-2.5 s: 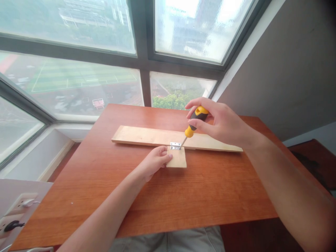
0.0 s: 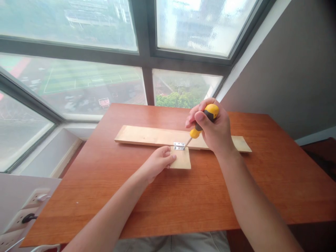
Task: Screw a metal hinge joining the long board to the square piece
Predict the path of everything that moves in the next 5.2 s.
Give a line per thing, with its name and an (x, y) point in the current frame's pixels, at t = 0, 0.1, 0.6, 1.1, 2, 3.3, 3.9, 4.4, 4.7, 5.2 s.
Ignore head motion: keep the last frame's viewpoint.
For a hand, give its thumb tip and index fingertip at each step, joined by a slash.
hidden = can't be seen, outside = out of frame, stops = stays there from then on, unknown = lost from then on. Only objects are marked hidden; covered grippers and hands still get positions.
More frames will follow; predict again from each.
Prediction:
right hand: (199, 113)/(200, 114) (215, 105)/(198, 112) (205, 117)/(196, 108) (210, 116)/(191, 113) (195, 129)/(197, 112) (205, 125)/(197, 110) (198, 130)/(201, 117) (201, 127)/(201, 112) (204, 125)/(203, 115) (203, 128)/(199, 120)

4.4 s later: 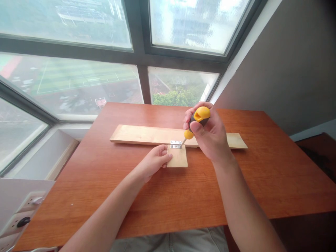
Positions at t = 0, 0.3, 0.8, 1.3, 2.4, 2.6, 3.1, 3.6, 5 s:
yellow and black screwdriver: (192, 129) (191, 130) (192, 130) (195, 132) (197, 128) (196, 128) (197, 128) (195, 124) (199, 126)
right hand: (195, 124)/(195, 109) (198, 123)/(197, 112) (197, 125)/(193, 118) (198, 125)/(194, 113) (193, 122)/(200, 112) (198, 124)/(197, 117) (189, 114)/(205, 118) (192, 113)/(198, 113) (200, 120)/(199, 114)

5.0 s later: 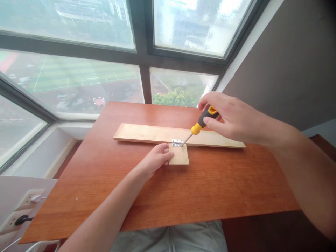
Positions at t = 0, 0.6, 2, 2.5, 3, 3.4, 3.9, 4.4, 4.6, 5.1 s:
yellow and black screwdriver: (200, 125) (196, 123) (202, 115) (188, 124) (189, 123) (188, 124) (190, 126) (184, 126) stops
right hand: (201, 118)/(200, 113) (196, 118)/(199, 113) (204, 108)/(203, 106) (191, 119)/(190, 116) (192, 117)/(192, 114) (191, 118)/(190, 116) (188, 119)/(194, 115) (181, 122)/(185, 114) (182, 123)/(180, 115) (181, 121)/(183, 109)

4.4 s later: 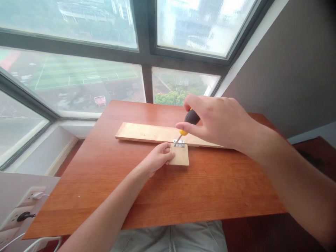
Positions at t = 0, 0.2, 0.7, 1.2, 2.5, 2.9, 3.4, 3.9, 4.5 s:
yellow and black screwdriver: (186, 126) (186, 126) (188, 126) (188, 125) (199, 120) (208, 122) (229, 132) (221, 161) (218, 158)
left hand: (179, 154)/(177, 151) (179, 154)/(177, 151) (179, 154)/(177, 151) (180, 154)/(177, 150) (178, 154)/(175, 151) (176, 155)/(174, 151) (172, 152)/(168, 150) (170, 153)/(168, 153) (165, 147)/(164, 148)
right hand: (184, 122)/(188, 114) (185, 123)/(183, 115) (184, 121)/(186, 109) (183, 117)/(187, 109) (198, 114)/(194, 100) (210, 115)/(208, 102) (241, 129)/(242, 131) (227, 165)/(222, 161) (223, 162)/(219, 155)

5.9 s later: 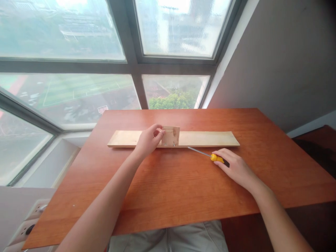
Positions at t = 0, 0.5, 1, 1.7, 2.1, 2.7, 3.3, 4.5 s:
yellow and black screwdriver: (214, 157) (213, 158) (213, 158) (212, 158) (212, 159) (217, 155) (241, 148) (221, 138)
long wooden board: (174, 139) (174, 139) (174, 139) (174, 139) (174, 139) (183, 137) (206, 125) (207, 124)
square wooden piece: (170, 137) (169, 136) (171, 137) (170, 157) (170, 157) (180, 155) (209, 140) (208, 140)
left hand: (165, 132)/(164, 131) (165, 132)/(164, 129) (165, 131)/(163, 129) (158, 166)/(164, 167) (151, 149)/(151, 133) (166, 145)/(162, 130) (195, 132)/(187, 123) (172, 148)/(176, 139)
right hand: (216, 160)/(213, 156) (215, 161)/(212, 156) (215, 161)/(212, 156) (215, 161)/(212, 156) (215, 161)/(212, 157) (220, 158)/(217, 154) (243, 150)/(240, 145) (223, 136)/(226, 133)

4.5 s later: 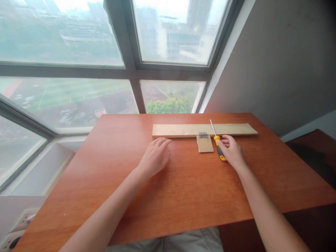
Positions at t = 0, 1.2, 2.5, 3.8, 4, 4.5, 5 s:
left hand: (169, 152)/(173, 144) (170, 167)/(179, 164) (169, 166)/(176, 161) stops
right hand: (219, 141)/(222, 137) (161, 159)/(156, 158) stops

